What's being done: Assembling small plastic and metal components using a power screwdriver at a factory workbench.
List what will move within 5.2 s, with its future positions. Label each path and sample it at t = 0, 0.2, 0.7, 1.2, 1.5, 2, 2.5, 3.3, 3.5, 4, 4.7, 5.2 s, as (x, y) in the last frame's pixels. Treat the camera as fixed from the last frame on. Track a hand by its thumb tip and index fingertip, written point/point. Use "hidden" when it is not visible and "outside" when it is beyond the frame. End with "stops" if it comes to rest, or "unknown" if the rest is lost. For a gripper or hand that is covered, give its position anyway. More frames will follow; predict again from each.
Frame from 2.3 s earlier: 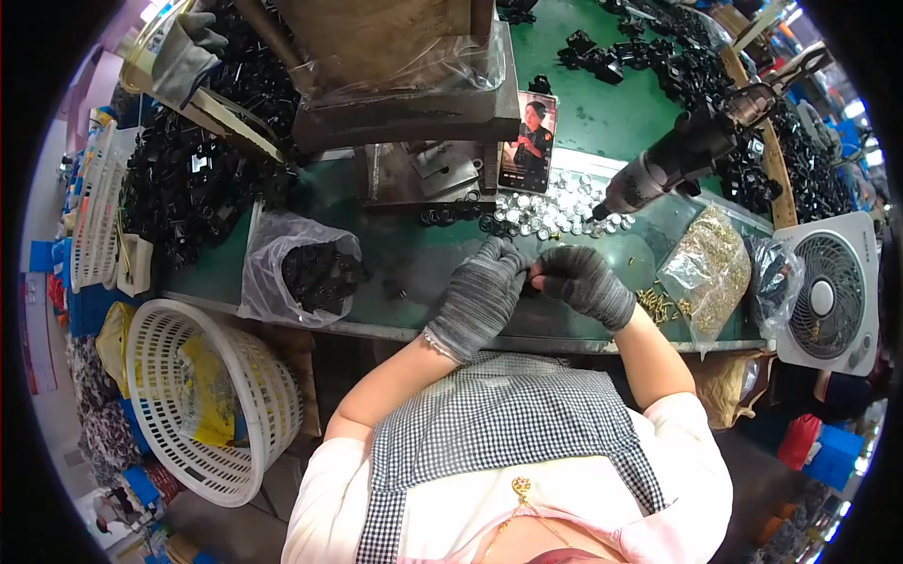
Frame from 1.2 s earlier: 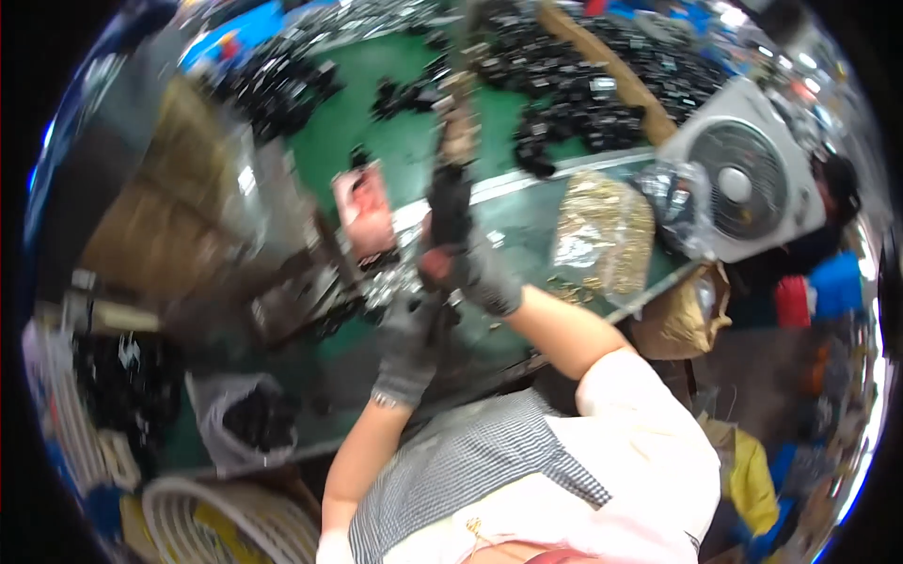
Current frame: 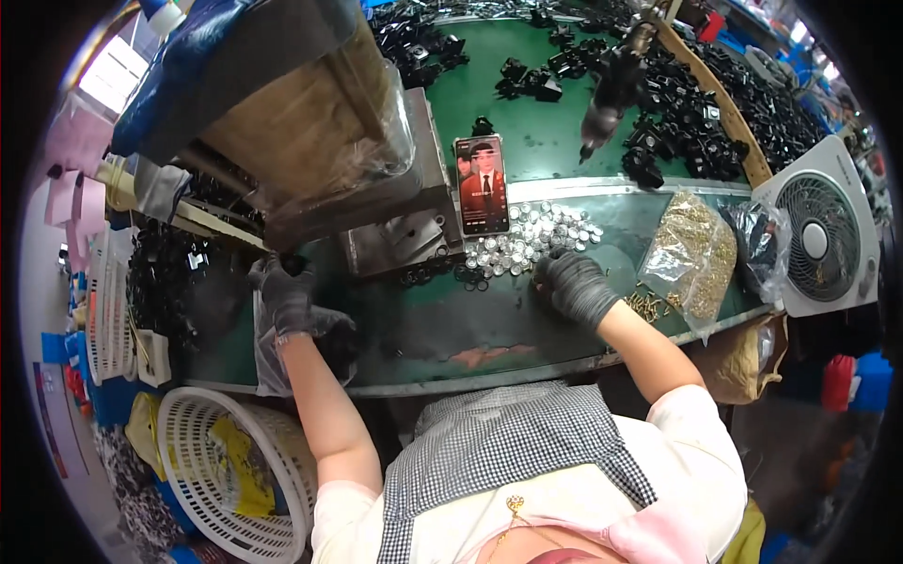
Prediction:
black power screwdriver: (615, 92) (615, 92) (615, 92) (615, 92) (615, 92) (615, 92) (615, 92) (615, 92) (615, 92) (615, 92) (615, 92) (583, 201)
black plastic housing: (289, 264) (372, 298) (474, 320) (465, 306) (467, 307) (463, 305) (401, 241) (438, 262) (507, 301) (492, 321) (511, 322) (543, 306)
left hand: (297, 265)/(278, 252) (386, 305)/(360, 278) (469, 348)/(454, 322) (462, 328)/(448, 308) (461, 331)/(450, 311) (459, 330)/(447, 309) (418, 252)/(398, 238) (432, 273)/(421, 261) (491, 328)/(497, 307) (405, 347)/(406, 330) (501, 317)/(502, 302) (528, 306)/(537, 290)
right hand: (544, 285)/(543, 274) (535, 290)/(532, 279) (499, 297)/(499, 287) (472, 305)/(470, 293) (480, 300)/(474, 292) (480, 310)/(467, 299) (438, 290)/(411, 231) (564, 292)/(559, 283) (563, 289)/(557, 282) (554, 290)/(549, 280) (564, 275)/(576, 240) (555, 240)/(542, 214)

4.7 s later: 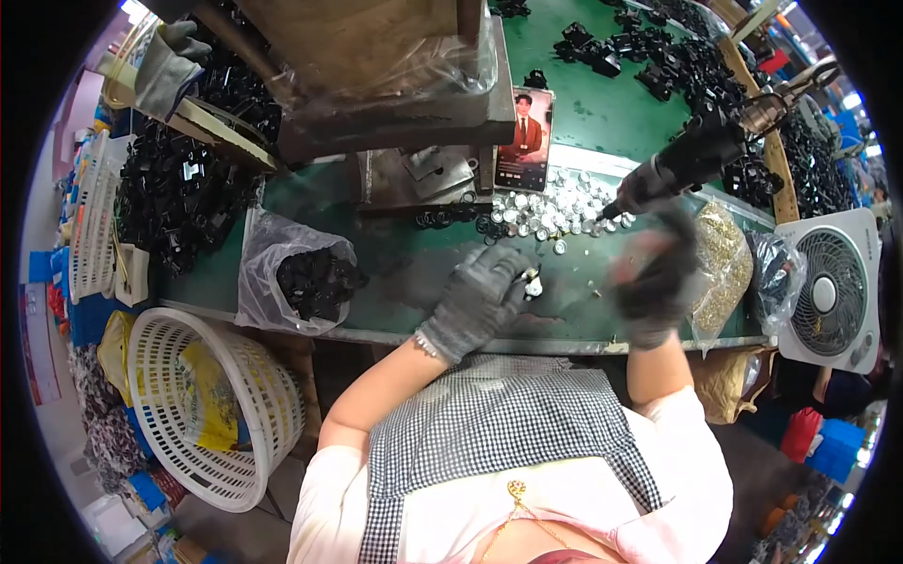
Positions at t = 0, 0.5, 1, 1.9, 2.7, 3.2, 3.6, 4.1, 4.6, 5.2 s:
black power screwdriver: (684, 162) (658, 179) (639, 177) (696, 148) stops
black plastic housing: (526, 283) (561, 274) (564, 270) hidden hidden hidden hidden hidden hidden hidden
black plastic housing: hidden hidden hidden hidden (332, 223) (483, 296) (448, 292) (472, 279) (478, 261) (432, 173)
left hand: (522, 276)/(528, 260) (552, 271)/(565, 256) (557, 266)/(570, 245) (339, 118)/(334, 113) (291, 184)/(285, 175) (300, 260)/(281, 247) (452, 312)/(437, 287) (462, 302)/(451, 281) (471, 285)/(461, 262) (439, 182)/(418, 165)
right hand: (611, 248)/(636, 216) (620, 210)/(600, 178) (596, 204)/(590, 181) (593, 231)/(599, 206) (357, 243)/(342, 205) (486, 327)/(465, 280) (603, 235)/(606, 224) (497, 249)/(502, 243) (492, 265)/(491, 254) (465, 230)/(446, 163)

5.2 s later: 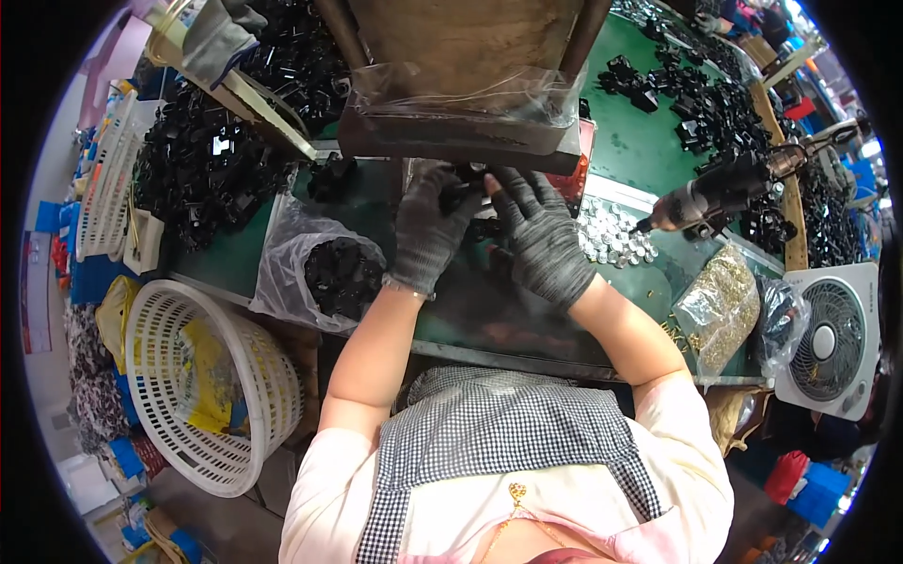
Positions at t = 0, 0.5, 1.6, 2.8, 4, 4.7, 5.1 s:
black power screwdriver: (717, 193) (717, 193) (717, 193) (717, 193) (685, 225) (690, 226) (687, 174)
black plastic housing: (466, 188) (452, 176) (530, 298) (547, 307) (587, 301) (587, 300) hidden
left hand: (476, 199)/(457, 179) (470, 178)/(451, 162) (379, 272)/(382, 254) (550, 304)/(557, 283) (589, 297)/(601, 281) (585, 298)/(593, 276) (323, 187)/(318, 158)
right hand: (496, 249)/(487, 182) (595, 268)/(601, 231) (602, 312)/(599, 302) (607, 325)/(612, 292) (651, 251)/(645, 220) (663, 260)/(644, 225) (628, 240)/(640, 219)

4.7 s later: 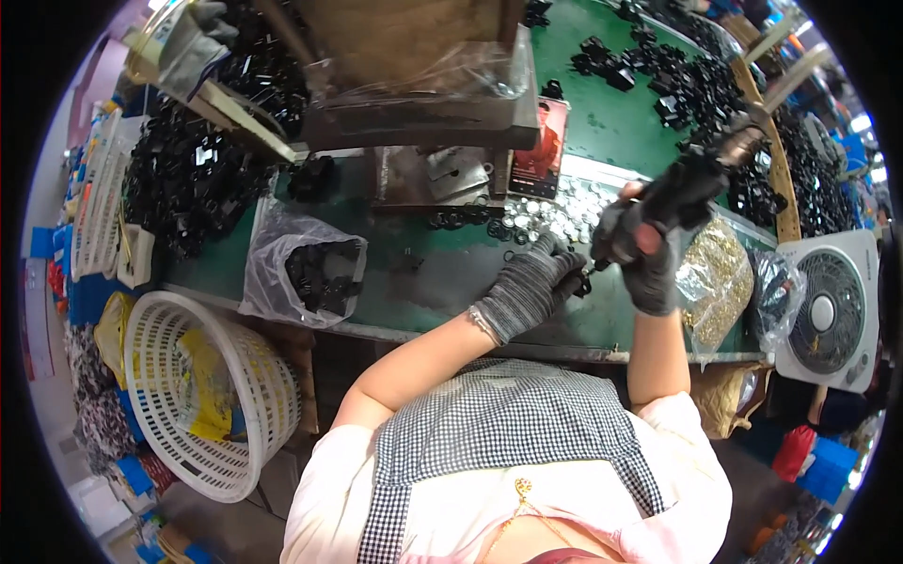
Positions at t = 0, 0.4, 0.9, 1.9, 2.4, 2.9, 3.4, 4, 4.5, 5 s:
black power screwdriver: (674, 197) (671, 149) (717, 90) (717, 90) (717, 90) (717, 90) (717, 90) (717, 90) (723, 90) (667, 172)
black plastic housing: (312, 178) (299, 171) (447, 280) (454, 220) (435, 165) (451, 162) (512, 282) (533, 284) (560, 277) (574, 273)
left hand: (573, 279)/(580, 256) (309, 184)/(302, 155) (442, 285)/(434, 257) (469, 244)/(453, 220) (450, 167)/(433, 155) (454, 177)/(440, 167) (448, 256)/(432, 229) (522, 287)/(517, 276) (558, 274)/(557, 257) (572, 269)/(579, 252)
right hand: (646, 231)/(626, 199) (615, 219)/(625, 196) (557, 257)/(550, 247) (480, 245)/(464, 202) (487, 219)/(478, 151) (591, 296)/(584, 272) (602, 291)/(594, 279) (537, 292)/(539, 277) (697, 108)/(730, 98) (648, 206)/(620, 163)

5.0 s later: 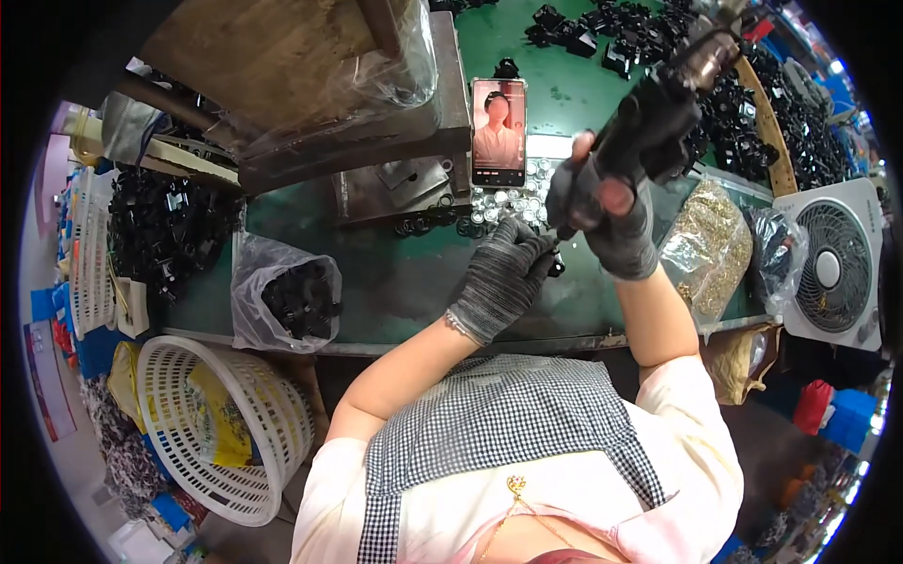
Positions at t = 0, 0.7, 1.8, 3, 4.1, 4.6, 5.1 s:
black power screwdriver: (635, 141) (629, 162) (704, 154) stops
bunch of black plastic housings: hidden hidden outside outside outside (338, 67) (278, 219)
left hand: (548, 258)/(553, 240) (548, 258)/(555, 243) (288, 54)/(280, 45) (325, 37)/(330, 4) (432, 6)/outside (319, 46)/(315, 30) (240, 103)/(236, 90)
right hand: (610, 191)/(577, 141) (591, 203)/(582, 176) (577, 257)/(587, 236) (576, 270)/(583, 265) (574, 273)/(583, 266) (575, 271)/(583, 263) (578, 265)/(586, 259)

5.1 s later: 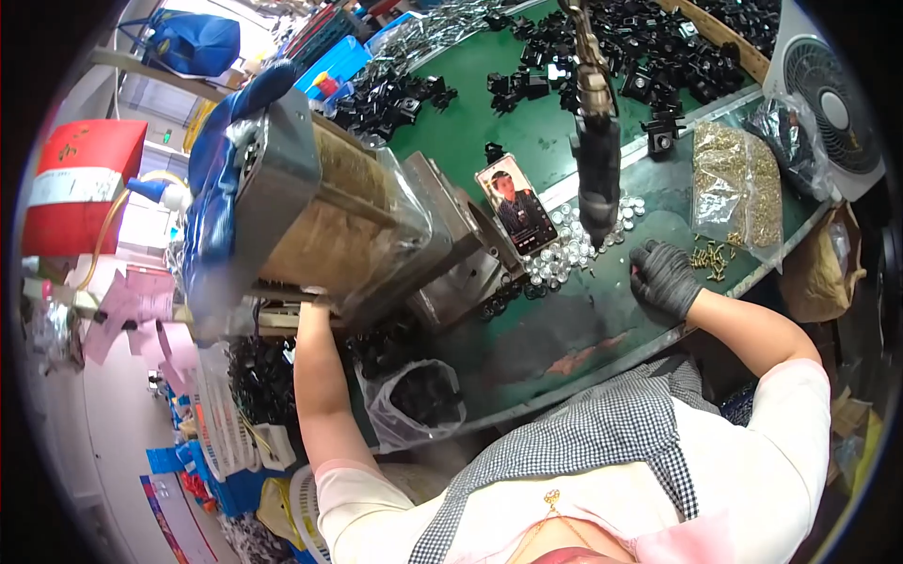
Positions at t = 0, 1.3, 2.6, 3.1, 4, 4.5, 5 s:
black plastic housing: hidden (556, 334) (560, 331) (564, 326) (511, 303) (465, 278) (461, 275)
left hand: (313, 268)/(305, 259) (501, 307)/(497, 284) (557, 357)/(537, 343) (560, 349)/(540, 338) (514, 316)/(495, 302) (464, 272)/(443, 271) (464, 272)/(443, 273)
right hand: (636, 273)/(640, 263) (609, 237)/(603, 232) (629, 244)/(624, 241) (574, 287)/(569, 284) (532, 317)/(491, 298) (521, 286)/(475, 245) (592, 274)/(564, 256)

